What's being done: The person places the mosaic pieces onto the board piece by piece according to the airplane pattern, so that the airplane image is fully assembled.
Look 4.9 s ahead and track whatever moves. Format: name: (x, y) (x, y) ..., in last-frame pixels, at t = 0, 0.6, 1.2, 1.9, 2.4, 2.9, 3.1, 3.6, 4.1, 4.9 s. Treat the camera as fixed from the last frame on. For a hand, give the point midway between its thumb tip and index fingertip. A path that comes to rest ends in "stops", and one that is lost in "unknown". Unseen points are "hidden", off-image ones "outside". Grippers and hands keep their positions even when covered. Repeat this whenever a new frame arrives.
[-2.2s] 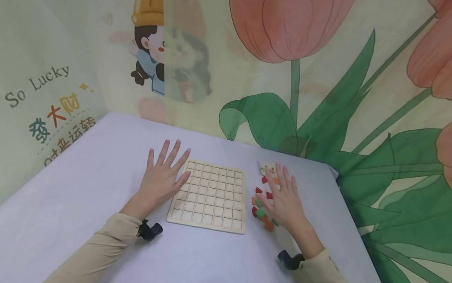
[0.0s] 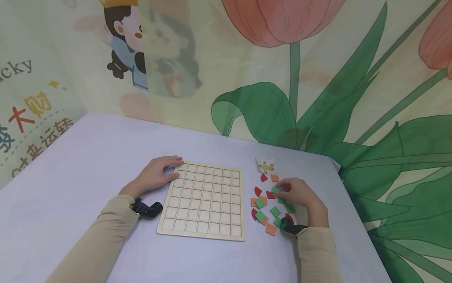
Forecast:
red quarter-circle mosaic piece: (264, 178) (264, 178) (264, 178) (267, 178) (266, 178) (244, 185) (240, 186) (235, 187) stops
right hand: (274, 192) (272, 190) (270, 187) (260, 179) (259, 181) (244, 183) (240, 186) (234, 186) (234, 188) (233, 191)

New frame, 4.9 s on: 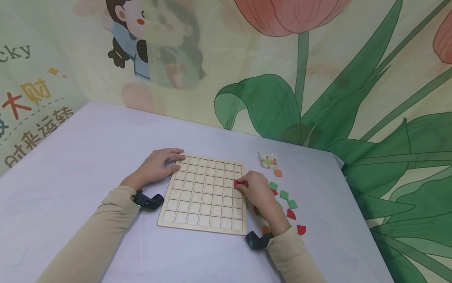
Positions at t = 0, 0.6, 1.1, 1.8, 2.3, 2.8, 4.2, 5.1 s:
right hand: (235, 186) (235, 186) (235, 186) (261, 179) (273, 187) (278, 174) (278, 175) (274, 174)

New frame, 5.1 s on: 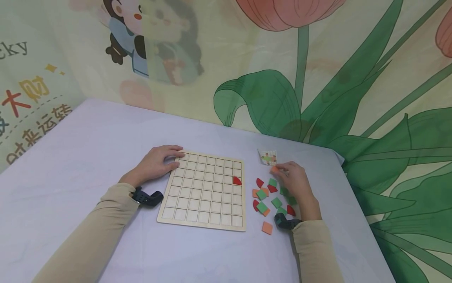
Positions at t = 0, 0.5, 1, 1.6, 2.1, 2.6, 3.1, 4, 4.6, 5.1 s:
orange square mosaic piece: (275, 170) (271, 168) (266, 169) (258, 172) (250, 174) (242, 180) (240, 184) (238, 189) stops
right hand: (274, 171) (271, 170) (266, 170) (257, 172) (249, 175) (243, 181) (239, 186) (237, 192) stops

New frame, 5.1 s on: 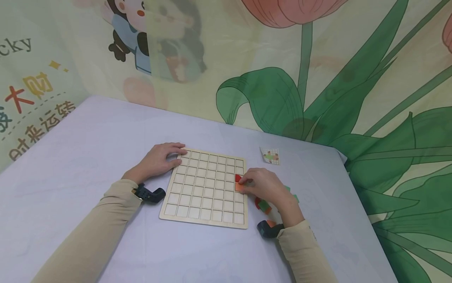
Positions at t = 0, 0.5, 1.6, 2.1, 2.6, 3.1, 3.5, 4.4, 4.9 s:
red quarter-circle mosaic piece: (261, 181) (261, 181) (261, 179) (260, 176) (251, 183) (244, 191) (240, 193) stops
right hand: (239, 190) (250, 188) (258, 182) (253, 180) (244, 185) (242, 189) (240, 193) stops

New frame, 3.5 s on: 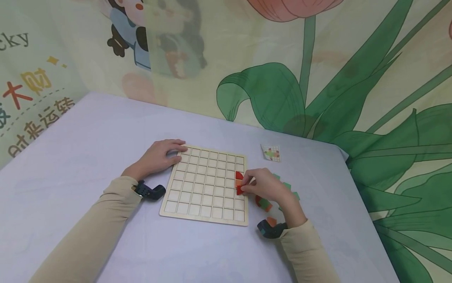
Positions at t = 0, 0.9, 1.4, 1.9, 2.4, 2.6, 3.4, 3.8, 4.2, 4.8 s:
right hand: (241, 191) (239, 193) (239, 193) (240, 193) (240, 189) (240, 184) (261, 179) (286, 184) (287, 186) (276, 180)

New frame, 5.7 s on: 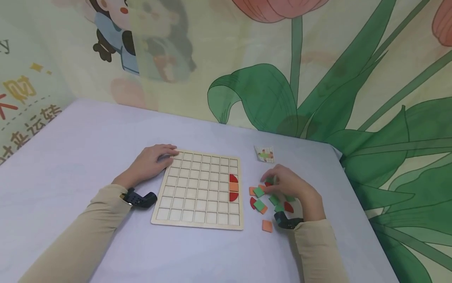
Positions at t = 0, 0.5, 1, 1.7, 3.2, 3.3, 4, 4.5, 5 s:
orange square mosaic piece: (262, 188) (262, 188) (261, 187) (229, 187) (223, 196) stops
right hand: (262, 186) (260, 190) (259, 190) (227, 187) (223, 196) (223, 196) (253, 196) (246, 194) (244, 186)

